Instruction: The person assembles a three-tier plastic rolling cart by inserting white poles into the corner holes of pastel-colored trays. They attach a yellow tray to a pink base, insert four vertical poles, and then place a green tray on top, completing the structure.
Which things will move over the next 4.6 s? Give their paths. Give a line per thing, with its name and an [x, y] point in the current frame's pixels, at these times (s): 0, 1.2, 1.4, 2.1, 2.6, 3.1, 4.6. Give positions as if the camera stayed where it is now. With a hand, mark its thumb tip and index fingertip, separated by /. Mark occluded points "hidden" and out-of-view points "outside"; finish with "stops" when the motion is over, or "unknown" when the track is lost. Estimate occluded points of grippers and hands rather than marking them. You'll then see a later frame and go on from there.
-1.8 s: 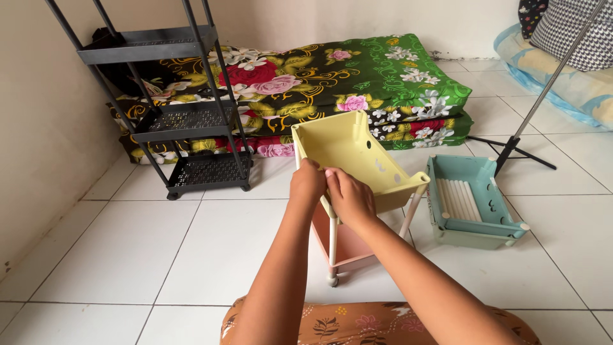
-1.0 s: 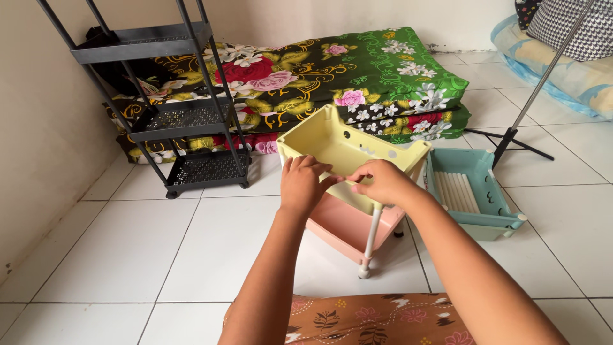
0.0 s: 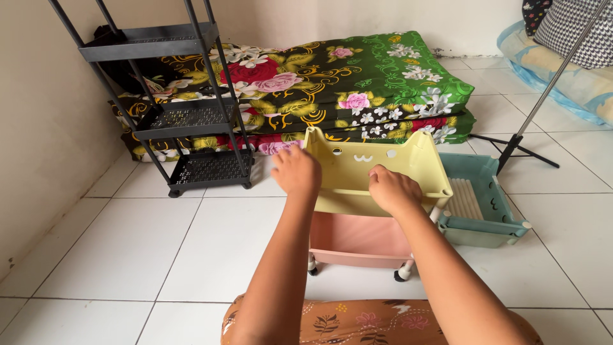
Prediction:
yellow and pink rolling cart: [369, 196] [367, 194] [366, 194] [347, 180] [341, 187] [341, 188] [340, 171]
stacked teal and green trays: [474, 199] [474, 199] [474, 199] [474, 199] [474, 199] [474, 199] [480, 180]
left hand: [304, 154]/[297, 151] [305, 164]/[305, 155] [315, 179]/[305, 169] [360, 183]/[325, 170] [314, 155]/[307, 161] [316, 163]/[306, 168] [449, 210]/[454, 197]
right hand: [376, 177]/[373, 175] [366, 177]/[377, 183] [376, 176]/[384, 184] [368, 158]/[372, 158] [366, 167]/[375, 152] [365, 168]/[373, 157] [458, 222]/[463, 206]

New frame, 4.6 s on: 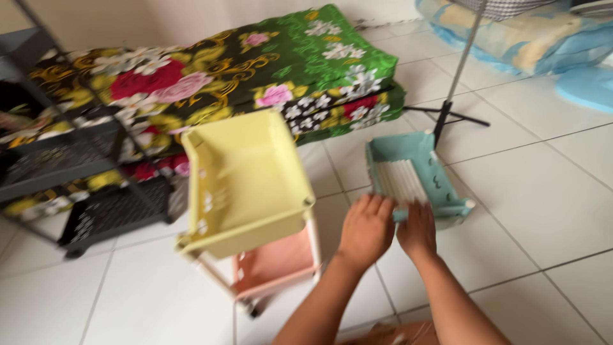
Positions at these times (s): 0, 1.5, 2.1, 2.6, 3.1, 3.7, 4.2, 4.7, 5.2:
yellow and pink rolling cart: [254, 206] [254, 206] [253, 208] [254, 207] [255, 205] [254, 211] [257, 204] [264, 189] [266, 189]
stacked teal and green trays: [414, 180] [387, 223] [391, 237] stops
white plastic pole: hidden [386, 169] [305, 128] [288, 138] [305, 145] [304, 150] [310, 135] [322, 120] [322, 120]
left hand: [388, 224]/[390, 208] [374, 237]/[367, 215] [313, 197]/[307, 185] [316, 203]/[304, 194] [317, 209]/[307, 202] [316, 210]/[307, 208] [319, 200]/[311, 192] [331, 187]/[317, 177] [330, 183]/[314, 179]
right hand: [404, 220]/[406, 202] [382, 211]/[388, 201] [313, 186]/[317, 164] [312, 194]/[313, 177] [314, 197]/[319, 184] [315, 200]/[318, 188] [321, 186]/[326, 174] [393, 255]/[395, 252] [392, 251]/[398, 242]

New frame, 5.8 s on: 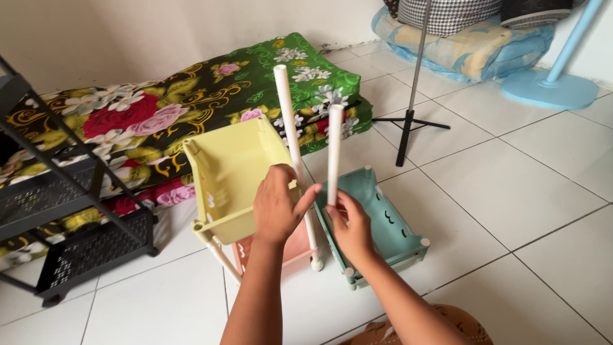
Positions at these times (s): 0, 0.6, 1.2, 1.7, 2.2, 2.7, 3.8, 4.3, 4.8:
yellow and pink rolling cart: [249, 199] [254, 207] [253, 200] [257, 200] [255, 204] [254, 200] [223, 219] [244, 211] [254, 200]
white plastic pole: [334, 155] [118, 145] [120, 167] [144, 170] [146, 182] [137, 181] [175, 188] [275, 152] [305, 120]
left hand: [319, 187]/[293, 177] [215, 186]/[210, 186] [203, 197]/[194, 197] [211, 208]/[196, 205] [214, 209]/[200, 206] [176, 154]/[189, 167] [215, 158]/[219, 166] [258, 190]/[250, 192] [289, 201]/[282, 199]
right hand: [330, 209]/[334, 192] [221, 203]/[221, 189] [213, 234]/[231, 220] [221, 233]/[234, 222] [221, 234]/[230, 222] [222, 236]/[230, 219] [244, 222]/[239, 198] [297, 209]/[296, 196] [363, 223]/[369, 216]

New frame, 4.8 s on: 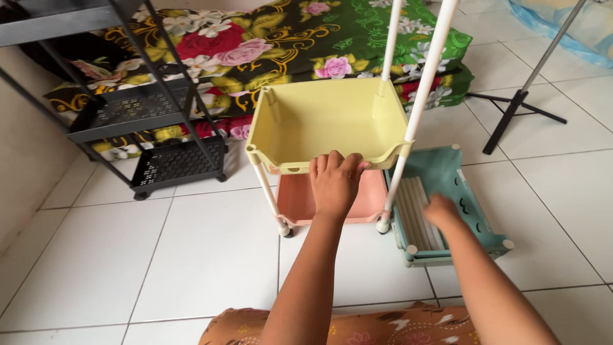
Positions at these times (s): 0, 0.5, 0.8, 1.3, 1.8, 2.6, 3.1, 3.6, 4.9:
yellow and pink rolling cart: [329, 153] [330, 151] [330, 155] [319, 183] [324, 210] [323, 207] [325, 201] [327, 198] [303, 172]
white plastic pole: hidden [422, 199] [457, 145] [428, 122] [268, 118] [209, 135] [201, 151] [200, 155] [243, 129]
left hand: [366, 163]/[357, 159] [367, 160]/[358, 158] [369, 162]/[360, 160] [370, 188]/[362, 188] [271, 199]/[266, 183] [250, 207]/[244, 193] [223, 173]/[189, 131] [215, 124]/[219, 128] [260, 115]/[237, 88]
right hand: [424, 204]/[431, 198] [432, 228]/[433, 224] [434, 180]/[443, 172] [392, 178]/[407, 159] [267, 195]/[274, 168] [238, 201]/[243, 178] [246, 203]/[246, 185] [249, 205]/[249, 199] [291, 190]/[289, 172]

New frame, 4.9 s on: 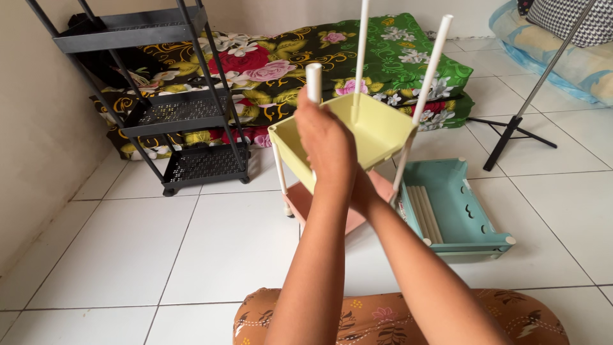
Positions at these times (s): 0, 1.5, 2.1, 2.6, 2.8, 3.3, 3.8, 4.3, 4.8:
yellow and pink rolling cart: [345, 161] [384, 133] [387, 139] [385, 149] [381, 157] [380, 166] stops
white plastic pole: [315, 115] [463, 99] stops
white plastic pole: hidden hidden [455, 195] [501, 117] [416, 91] [328, 104] [340, 104] [345, 102] [348, 106]
left hand: [325, 107]/[309, 86] [412, 142]/[401, 144] [413, 151]/[401, 153] [414, 172]/[419, 154] [388, 169]/[391, 147] [349, 158]/[340, 148] [350, 162]/[339, 155] [363, 144]/[343, 130] [358, 94]/[354, 97]
right hand: [327, 182]/[326, 166] [448, 201]/[447, 202] [448, 215]/[453, 212] [446, 163]/[460, 147] [390, 154]/[397, 137] [362, 154]/[352, 150] [351, 166]/[349, 159] [349, 170]/[351, 161] [346, 173]/[350, 160]

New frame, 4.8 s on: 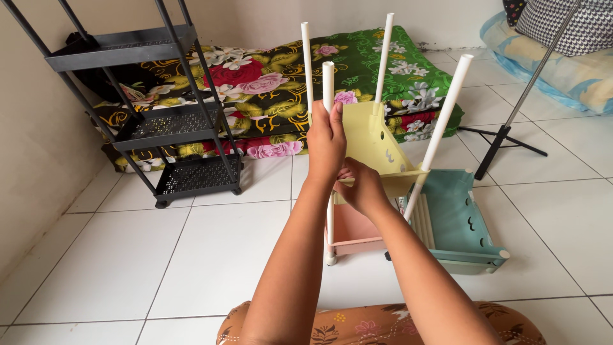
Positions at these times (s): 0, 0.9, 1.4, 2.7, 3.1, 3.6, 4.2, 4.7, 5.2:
yellow and pink rolling cart: [364, 172] [366, 173] [364, 174] [364, 173] [364, 174] [363, 174] [356, 176] stops
white plastic pole: [445, 112] [445, 112] [445, 112] [445, 112] [445, 112] [445, 112] [445, 112] [424, 115] [424, 115]
white plastic pole: [329, 117] [329, 119] [325, 120] [325, 122] [325, 125] [325, 124] [323, 124] [305, 127] [303, 125]
left hand: [337, 106]/[334, 109] [337, 109]/[334, 114] [332, 110]/[330, 113] [335, 113]/[337, 123] [336, 113]/[335, 126] [335, 113]/[336, 126] [330, 115]/[332, 116] [315, 114]/[317, 121] [313, 114]/[317, 119]
right hand: [330, 181]/[334, 169] [331, 181]/[332, 167] [328, 182]/[333, 171] [330, 177]/[331, 165] [328, 176]/[327, 168] [327, 176]/[327, 168] [379, 163]/[377, 145] [412, 120]/[411, 134] [408, 119]/[414, 139]

